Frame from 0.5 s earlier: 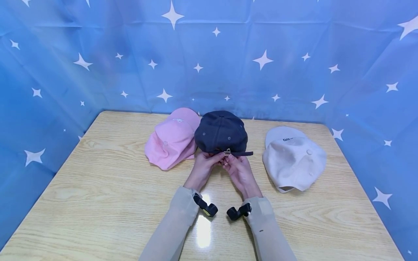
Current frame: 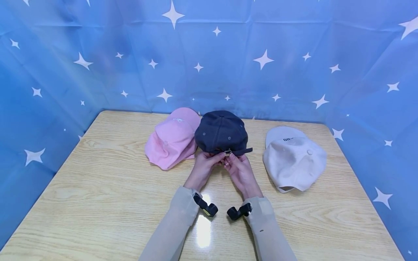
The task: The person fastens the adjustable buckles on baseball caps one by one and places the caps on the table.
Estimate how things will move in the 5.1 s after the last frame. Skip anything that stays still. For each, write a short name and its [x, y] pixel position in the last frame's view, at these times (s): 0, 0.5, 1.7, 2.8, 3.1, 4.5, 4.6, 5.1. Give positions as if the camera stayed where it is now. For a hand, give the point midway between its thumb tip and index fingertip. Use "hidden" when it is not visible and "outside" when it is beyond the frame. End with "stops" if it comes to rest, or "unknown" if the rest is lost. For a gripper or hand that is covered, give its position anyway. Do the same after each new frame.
navy baseball cap: [221, 132] [222, 132] [223, 132] [226, 134] [226, 136] [227, 140] stops
left hand: [228, 154] [229, 154] [228, 153] [215, 142] [213, 140] stops
right hand: [236, 154] [237, 154] [238, 153] [252, 146] [252, 146] [255, 146] stops

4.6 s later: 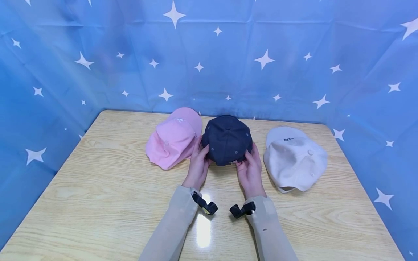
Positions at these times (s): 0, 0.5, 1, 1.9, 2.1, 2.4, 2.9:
left hand: [210, 139] [212, 139] [212, 139] [216, 141] [218, 141] [223, 144] unknown

